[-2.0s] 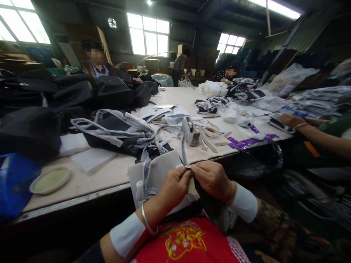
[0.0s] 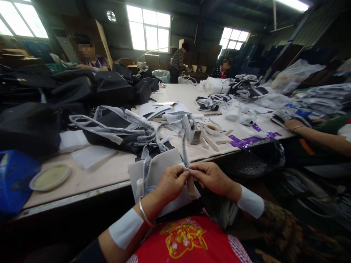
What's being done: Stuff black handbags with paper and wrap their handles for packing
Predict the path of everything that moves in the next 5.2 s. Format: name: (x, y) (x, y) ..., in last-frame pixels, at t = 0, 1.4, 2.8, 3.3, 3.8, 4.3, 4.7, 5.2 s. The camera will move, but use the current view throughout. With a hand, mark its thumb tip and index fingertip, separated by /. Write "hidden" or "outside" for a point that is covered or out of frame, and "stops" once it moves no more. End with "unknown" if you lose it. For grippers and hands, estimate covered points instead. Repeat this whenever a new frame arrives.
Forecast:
beige card strip: (190, 185) (185, 183) (193, 194) (195, 195) (195, 200) (197, 202) (197, 203) (196, 194)
small pink cutter: hidden (213, 215) (196, 183) (196, 183) (200, 198) (203, 203) (205, 207) (198, 195)
left hand: (190, 173)/(189, 181) (183, 170)/(180, 181) (190, 177)/(188, 191) (192, 178)/(189, 192) (194, 184)/(192, 198) (195, 184)/(191, 199) (195, 185)/(193, 199) (193, 178)/(192, 193)
right hand: (191, 172)/(189, 177) (203, 187)/(199, 180) (197, 189)/(192, 180) (197, 189)/(196, 187) (197, 191)/(191, 189) (198, 191)/(190, 180) (196, 192)/(189, 189) (195, 188)/(194, 190)

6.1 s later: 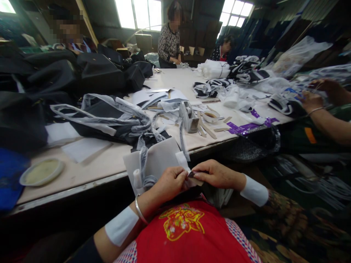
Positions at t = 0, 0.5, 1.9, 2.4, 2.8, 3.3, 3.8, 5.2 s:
small pink cutter: (191, 175) (192, 176) hidden (192, 184) (199, 185) (195, 181) (194, 156) (186, 169)
left hand: (188, 173)/(187, 184) (193, 175)/(190, 186) (191, 174)/(187, 186) (191, 185)/(187, 193) (190, 186)/(191, 188) (184, 182)/(184, 186) (186, 165)/(185, 176) (188, 171)/(189, 183)
right hand: (195, 177)/(191, 179) (196, 177)/(197, 179) (194, 175)/(192, 180) (189, 178)/(195, 185) (196, 174)/(194, 188) (194, 177)/(192, 183) (199, 156)/(193, 149) (188, 169)/(190, 175)

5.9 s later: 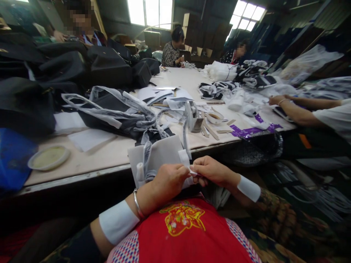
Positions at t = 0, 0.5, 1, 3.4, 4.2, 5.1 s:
small pink cutter: (194, 174) (200, 184) (196, 170) (184, 147) (186, 147) (184, 139)
left hand: (188, 177)/(190, 180) (191, 182)/(192, 184) (186, 157)/(185, 155) (182, 151)/(182, 160) (182, 150)/(184, 159) (176, 146)/(178, 150)
right hand: (188, 168)/(195, 176) (194, 178)/(197, 186) (190, 155)/(189, 162) (200, 114)/(200, 115) (199, 122)/(201, 125) (184, 139)/(184, 148)

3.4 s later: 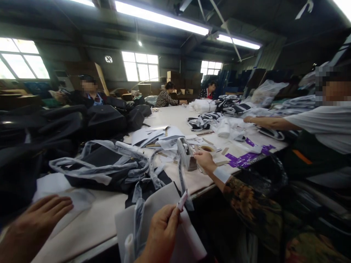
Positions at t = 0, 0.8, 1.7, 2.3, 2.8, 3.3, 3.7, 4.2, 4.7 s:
small pink cutter: (182, 201) (184, 201) (179, 192) (182, 193) (186, 196) (179, 195) (180, 194) (179, 203) (182, 189)
left hand: (180, 209)/(182, 220) (180, 207)/(184, 219) (172, 204)/(176, 207) (174, 205)/(178, 206) (178, 208)/(181, 209) (174, 201)/(178, 208) (175, 200)/(179, 212) (179, 213)/(179, 225) (188, 204)/(186, 216)
right hand: (193, 152)/(194, 153) (194, 162)/(197, 165) (179, 196)/(182, 205) (178, 199)/(185, 202) (182, 198)/(188, 204) (178, 203)/(180, 203) (177, 202)/(179, 199) (177, 214)/(178, 206) (181, 191)/(187, 199)

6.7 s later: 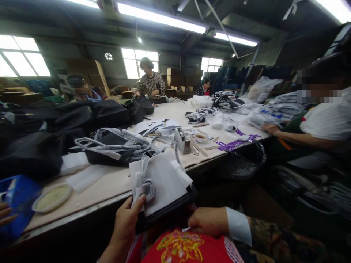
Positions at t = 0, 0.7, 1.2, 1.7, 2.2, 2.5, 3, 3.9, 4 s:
black handbag with white foam sheet: (162, 185) (163, 185) (165, 186) (163, 196) (158, 197) (162, 200) stops
black strap in translucent sleeve: (177, 153) (177, 153) (177, 153) (176, 159) (176, 155) (181, 157) (169, 162) (167, 168) (161, 169)
left hand: (145, 195)/(143, 194) (145, 193)/(143, 193) (144, 196)/(144, 194) (141, 206)/(141, 208) (129, 204)/(127, 196) (130, 178)/(129, 182) (154, 137)/(166, 144) (164, 150)/(167, 153) (157, 147)/(160, 151)

